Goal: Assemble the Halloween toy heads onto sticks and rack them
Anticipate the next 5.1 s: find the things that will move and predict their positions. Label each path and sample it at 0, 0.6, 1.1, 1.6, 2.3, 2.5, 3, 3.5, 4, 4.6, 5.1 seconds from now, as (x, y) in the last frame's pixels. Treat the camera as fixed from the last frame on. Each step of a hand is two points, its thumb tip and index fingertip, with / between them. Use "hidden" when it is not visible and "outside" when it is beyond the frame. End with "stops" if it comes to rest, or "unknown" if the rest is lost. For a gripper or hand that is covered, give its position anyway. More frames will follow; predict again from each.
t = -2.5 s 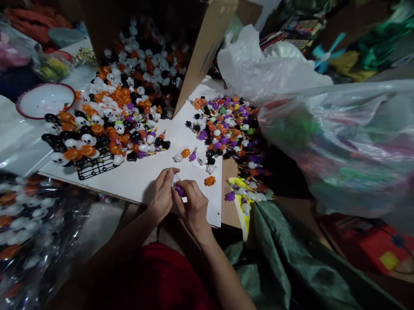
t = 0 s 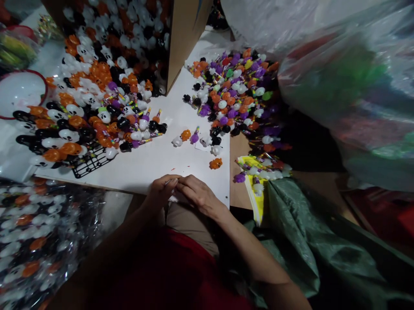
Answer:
toy stick with purple figure: hidden hidden (187, 182) (191, 181) (160, 221) (145, 215) (136, 214) (149, 209) (161, 205) (153, 181) (150, 182)
white toy head: (177, 178) (182, 177) (183, 179) (173, 189) (155, 207) (138, 208) (132, 210) (158, 200) (155, 206) hidden hidden
left hand: (178, 180)/(183, 180) (183, 176)/(188, 172) (184, 171)/(187, 171) (186, 174)/(191, 171) (148, 209)/(158, 196) (128, 205)/(140, 194) (123, 206)/(137, 198) (154, 202)/(161, 195) (151, 204)/(156, 197) unknown
right hand: (182, 191)/(171, 189) (184, 180)/(183, 182) (190, 188)/(183, 185) (189, 182)/(188, 183) (153, 217)/(158, 211) (141, 219)/(144, 207) (143, 217)/(133, 214) (159, 209)/(154, 208) (159, 206)/(158, 203) (146, 180)/(154, 175) (144, 184)/(152, 179)

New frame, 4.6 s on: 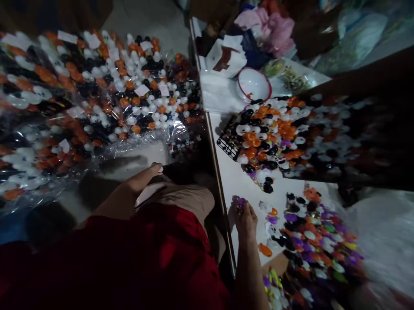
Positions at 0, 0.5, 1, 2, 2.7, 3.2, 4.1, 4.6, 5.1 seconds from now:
toy stick with purple figure: (241, 203) (240, 201) (251, 202) (286, 249) (316, 261) (313, 273) (283, 254) (281, 248) (277, 250)
white ghost head: (264, 207) (264, 207) (264, 207) (289, 212) (274, 200) stops
orange pumpkin head: (274, 212) (274, 212) (274, 212) (273, 212) (273, 232) (268, 237) (248, 230) (250, 223) (255, 230)
right hand: (245, 200)/(241, 200) (237, 197)/(238, 200) (253, 205)/(250, 202) (289, 254)/(283, 248) (319, 270)/(313, 259) (316, 275)/(308, 266) (286, 257)/(274, 246) (292, 253)/(275, 238) (282, 255)/(272, 241)

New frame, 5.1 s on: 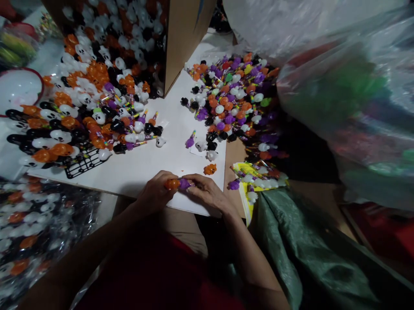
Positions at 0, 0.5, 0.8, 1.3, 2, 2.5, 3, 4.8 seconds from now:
toy stick with purple figure: (184, 184) (185, 187) (185, 194) (184, 197) (186, 199) (184, 186) hidden hidden
orange pumpkin head: (172, 184) (175, 189) (175, 195) (174, 196) (178, 201) (172, 186) hidden hidden
left hand: (175, 186)/(177, 180) (175, 192)/(180, 186) (174, 198)/(180, 192) (173, 202)/(178, 193) (178, 208)/(185, 202) (177, 191)/(178, 181) (142, 123)/(142, 110) (98, 172)/(96, 163)
right hand: (185, 186)/(181, 180) (183, 190)/(180, 185) (182, 196)/(181, 194) (181, 199)/(180, 199) (182, 204)/(186, 198) (188, 190)/(186, 186) (196, 137)/(192, 136) unknown

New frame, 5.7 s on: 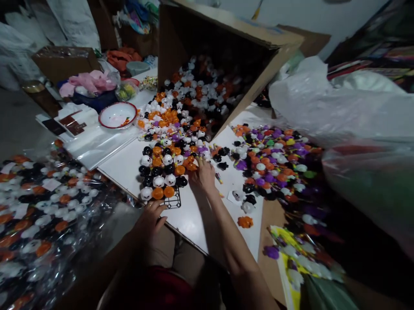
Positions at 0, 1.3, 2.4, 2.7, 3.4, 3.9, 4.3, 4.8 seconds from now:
black grid rack of Halloween toys: (162, 178) (170, 167) stops
white skull stick toy: hidden (191, 188) (168, 191) (163, 192) (165, 188) (165, 185) stops
white ghost stick toy: hidden (218, 169) (198, 192) (192, 183) (184, 175) stops
orange-headed stick toy: hidden hidden (221, 189) (221, 189) (221, 189) (195, 196) (170, 211) (149, 182)
orange pumpkin stick toy: hidden hidden hidden hidden hidden hidden (203, 157) (218, 193)
left hand: (165, 215)/(169, 207) (194, 207)/(191, 202) unknown
right hand: (197, 170)/(196, 160) (218, 177)/(218, 175) (187, 197)/(186, 196) (183, 185)/(183, 186) (196, 180)/(194, 176) (196, 219)/(190, 219) (204, 155)/(201, 152) (199, 192)/(199, 185)

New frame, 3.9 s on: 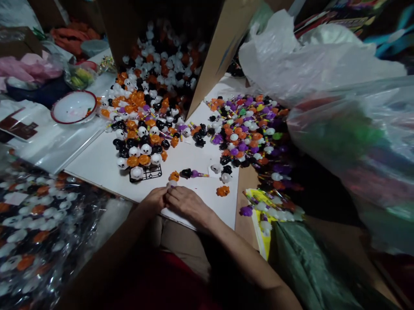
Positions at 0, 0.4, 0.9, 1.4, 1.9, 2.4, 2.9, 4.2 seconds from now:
orange-headed stick toy: (173, 178) (149, 197) (124, 174) (125, 179) (124, 174) (120, 177) stops
orange pumpkin stick toy: hidden (174, 138) (182, 170) (162, 181) (147, 170) (145, 172) hidden (146, 173)
black-headed purple stick toy: (190, 174) (190, 174) (190, 174) (190, 174) (190, 174) (190, 174) (190, 174) (171, 174)
left hand: (167, 186)/(171, 193) (154, 214)/(153, 212) (132, 177)/(130, 175) (129, 181)/(128, 181) (131, 180)/(128, 181) (128, 185)/(118, 171) (151, 171)/(154, 164) (145, 185)/(147, 178)
right hand: (172, 199)/(167, 200) (177, 136)/(174, 133) (170, 173)/(170, 166) (159, 180)/(157, 176) (149, 179)/(148, 176) (148, 176)/(146, 175) (143, 177)/(146, 173) (164, 187)/(168, 186)

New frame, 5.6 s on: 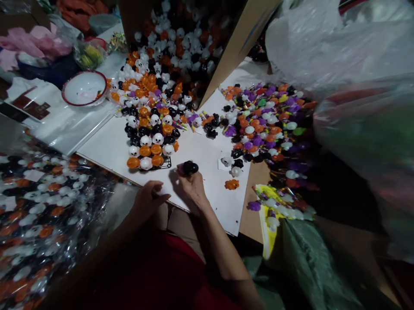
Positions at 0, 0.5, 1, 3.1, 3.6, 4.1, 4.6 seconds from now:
black grid rack of Halloween toys: (149, 142) (149, 142) (151, 169) (149, 166) stops
white skull stick toy: (146, 163) (143, 179) (140, 198) hidden hidden (162, 202) (162, 202)
white ghost stick toy: (168, 150) (168, 165) (168, 184) hidden hidden (192, 197) (192, 197)
orange-headed stick toy: (133, 163) (133, 163) (128, 196) (151, 192) stops
orange pumpkin stick toy: (157, 160) (156, 177) (155, 197) hidden hidden (175, 205) (175, 205)
black-headed purple stick toy: (189, 169) (179, 182) (167, 198) hidden hidden (189, 214) (189, 214)
clear plastic bag: hidden hidden hidden (87, 116) outside (90, 38) (87, 92)
left hand: (169, 193)/(164, 184) (179, 163)/(183, 151) (112, 161)/(116, 157) (89, 115)/(86, 113) unknown
right hand: (177, 173)/(176, 170) (170, 168)/(166, 163) (172, 201)/(167, 199) unknown

